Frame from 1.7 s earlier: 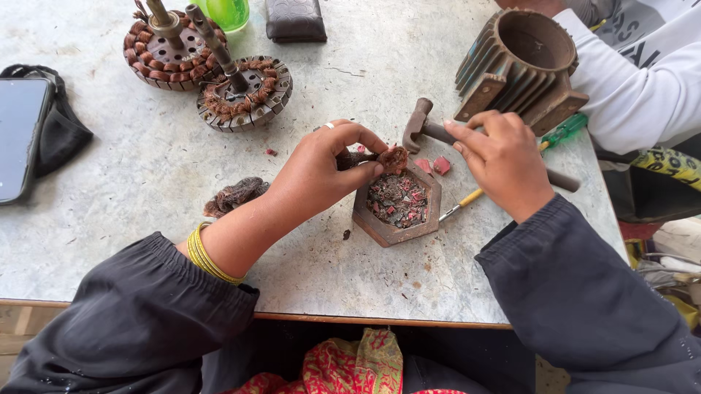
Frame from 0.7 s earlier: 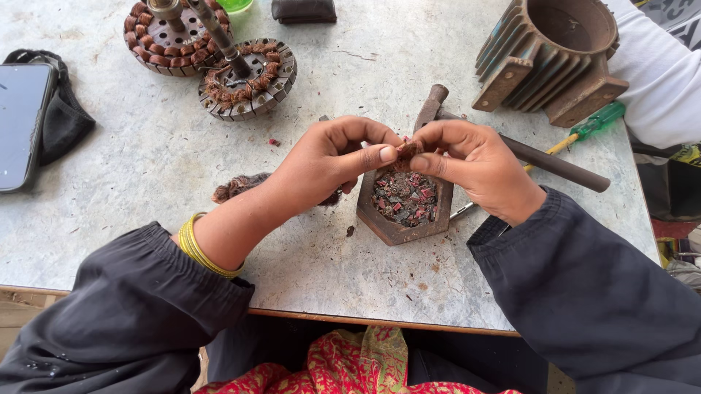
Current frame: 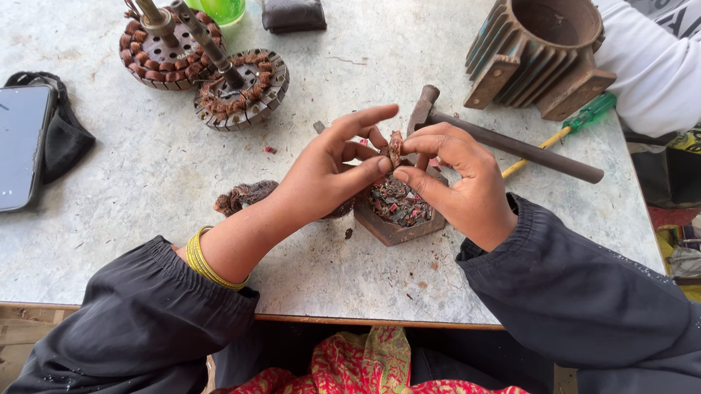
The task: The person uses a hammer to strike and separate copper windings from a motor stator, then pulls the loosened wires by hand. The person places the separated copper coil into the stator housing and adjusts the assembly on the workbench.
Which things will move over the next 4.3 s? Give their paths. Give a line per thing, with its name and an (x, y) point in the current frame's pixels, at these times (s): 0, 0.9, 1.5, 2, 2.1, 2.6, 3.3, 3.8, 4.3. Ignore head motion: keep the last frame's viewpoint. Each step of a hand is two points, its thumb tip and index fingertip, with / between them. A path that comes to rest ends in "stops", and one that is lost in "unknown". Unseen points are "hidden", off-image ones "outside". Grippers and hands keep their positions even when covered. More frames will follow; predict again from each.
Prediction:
copper winding bundle with frayed end: (394, 152) (404, 173) (405, 173) (396, 174) stops
left hand: (389, 166)/(396, 112) (397, 186)/(406, 168) (392, 190)/(403, 182) (388, 185)/(410, 162) (395, 203)/(415, 158) (392, 191)/(413, 154) (397, 189)/(419, 150) (394, 193)/(412, 152) (392, 190)/(403, 150)
right hand: (401, 176)/(404, 152) (420, 182)/(417, 173) (420, 179)/(420, 169) (413, 190)/(414, 173) (412, 191)/(414, 171) (413, 185)/(414, 175) (429, 172)/(428, 163) (405, 199)/(409, 187) (405, 198)/(414, 185)

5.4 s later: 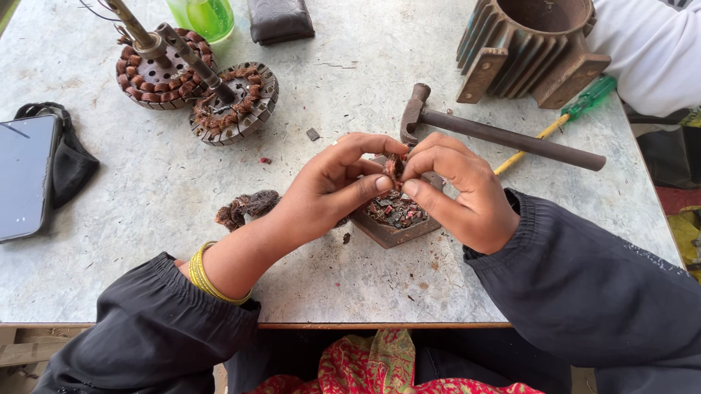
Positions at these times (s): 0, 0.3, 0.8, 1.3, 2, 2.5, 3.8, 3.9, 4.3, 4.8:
claw hammer with dark metal handle: (493, 135) (493, 135) (493, 135) (493, 135) (493, 135) (489, 128) (452, 172) (459, 156) (449, 171) (460, 161)
copper winding bundle with frayed end: (394, 169) (392, 171) (394, 164) (382, 159) (383, 164) (376, 156) (364, 162) (369, 160) (365, 155) (361, 153)
left hand: (383, 186)/(395, 150) (384, 192)/(384, 129) (394, 202)/(390, 134) (376, 170)/(379, 145) (377, 171)/(383, 158) (371, 168)/(370, 155) (355, 166)/(357, 153) (356, 167)/(358, 153) (357, 164)/(356, 146) (366, 165)/(371, 142)
right hand: (411, 186)/(409, 181) (402, 198)/(404, 145) (398, 186)/(395, 138) (507, 113)/(500, 38) (472, 141)/(477, 76) (456, 136)/(460, 106) (443, 179)/(428, 131) (453, 173)/(443, 119) (441, 185)/(428, 140) (447, 177)/(443, 125)

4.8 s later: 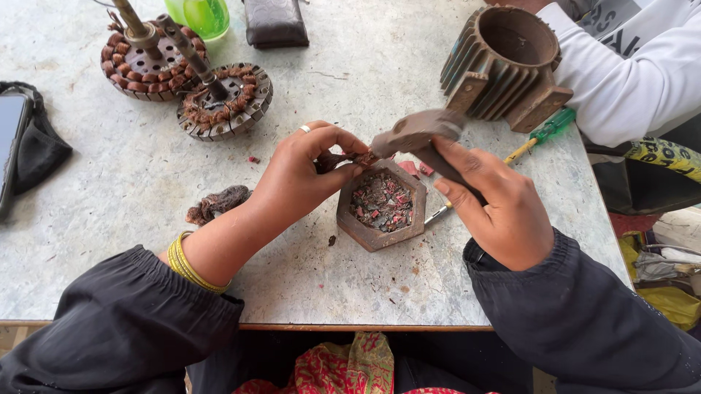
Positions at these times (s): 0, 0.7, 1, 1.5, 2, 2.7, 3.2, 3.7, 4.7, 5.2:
claw hammer with dark metal handle: (451, 173) (463, 164) (471, 160) (444, 164) (483, 146) (500, 139) (436, 180) (448, 174) (438, 197) (475, 153)
copper winding bundle with frayed end: (356, 160) (362, 159) (365, 160) (362, 160) (370, 159) (371, 160) (366, 173) (369, 170) (363, 163) (368, 142)
left hand: (359, 171)/(366, 150) (355, 177)/(353, 131) (361, 173)/(363, 159) (366, 172)/(359, 165) (362, 173)/(359, 165) (357, 175)/(359, 169) (361, 179)/(361, 174) (352, 181)/(357, 155) (356, 164)/(358, 135) (353, 148)/(349, 143)
right hand: (437, 187)/(437, 138) (450, 182)/(450, 131) (454, 179)/(457, 125) (451, 184)/(444, 134) (463, 163)/(473, 111) (467, 159)/(480, 114) (441, 193)/(431, 150) (444, 188)/(436, 136) (443, 203)/(417, 167) (447, 154)/(431, 128)

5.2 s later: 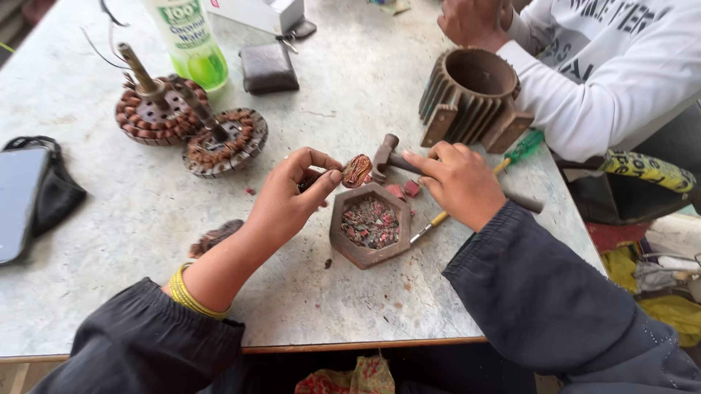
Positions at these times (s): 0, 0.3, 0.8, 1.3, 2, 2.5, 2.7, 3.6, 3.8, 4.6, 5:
copper winding bundle with frayed end: (350, 172) (357, 164) (355, 174) (356, 173) (371, 188) (373, 191) (369, 186) (366, 184) (369, 192) (365, 194) (376, 205)
left hand: (337, 178)/(334, 174) (336, 173)/(338, 167) (350, 189)/(351, 167) (349, 184)/(344, 173) (357, 188)/(359, 184) (359, 192)/(364, 188) (358, 189)/(360, 186) (363, 202)/(352, 187) (368, 214)/(358, 194) (359, 212)/(350, 195) (371, 226)/(363, 205)
right hand: (423, 178)/(407, 156) (374, 209)/(378, 185) (379, 203)/(381, 196) (365, 217)/(375, 187) (373, 214)/(375, 191) (378, 213)/(377, 203) (381, 206)/(388, 184) (381, 206)/(383, 192) (385, 211)/(385, 200) (398, 205)/(394, 193) (381, 220)/(383, 209)

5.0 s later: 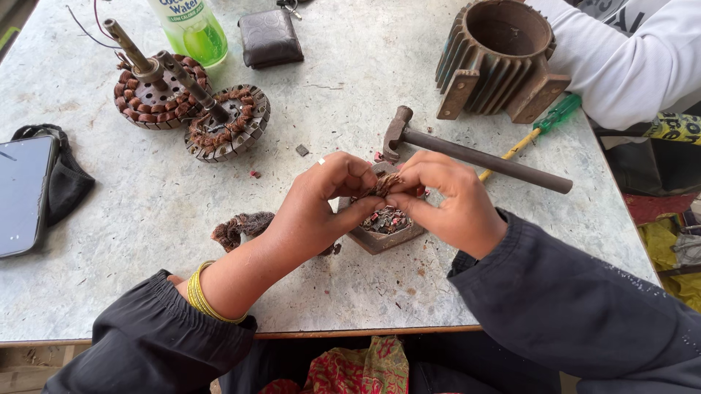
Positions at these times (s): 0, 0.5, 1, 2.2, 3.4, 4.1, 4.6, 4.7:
left hand: (380, 207)/(370, 185) (375, 202)/(374, 183) (368, 194)/(370, 181) (376, 192)/(377, 164) (370, 197)/(384, 173) (367, 194)/(374, 192) (386, 226)/(379, 161) (385, 221)/(378, 162)
right hand: (391, 200)/(392, 189) (396, 195)/(395, 184) (403, 198)/(404, 179) (395, 195)/(396, 196) (401, 197)/(400, 191) (398, 210)/(388, 157) (397, 214)/(397, 172) (395, 215)/(393, 173)

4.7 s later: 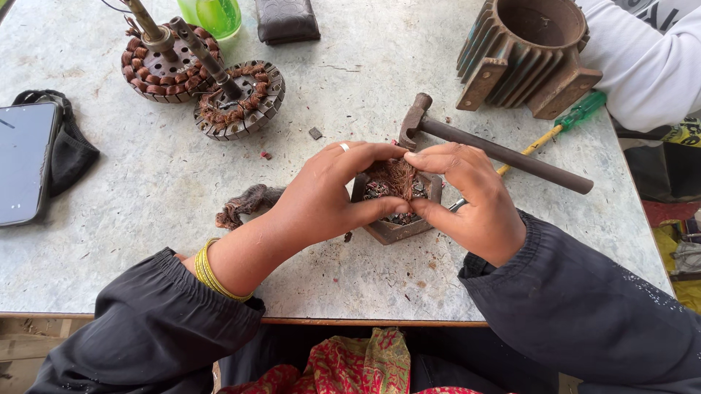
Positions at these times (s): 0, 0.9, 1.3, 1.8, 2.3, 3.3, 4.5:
claw hammer with dark metal handle: (486, 147) (486, 126) (470, 152) (480, 145) (458, 152) (473, 158) (491, 153)
copper winding bundle with frayed end: (393, 176) (372, 149) (364, 147) (369, 148) (370, 145) (373, 146) (372, 134)
left hand: (401, 210)/(398, 149) (368, 156)/(376, 123) (364, 153)/(357, 122) (366, 156)/(360, 133) (366, 150)/(363, 127) (369, 146)/(373, 127) (362, 143)/(365, 116)
right hand: (411, 205)/(413, 161) (462, 127)/(465, 107) (470, 169)/(463, 123) (449, 178)/(446, 127) (459, 168)/(453, 133) (450, 164)/(453, 129) (433, 155)/(436, 111)

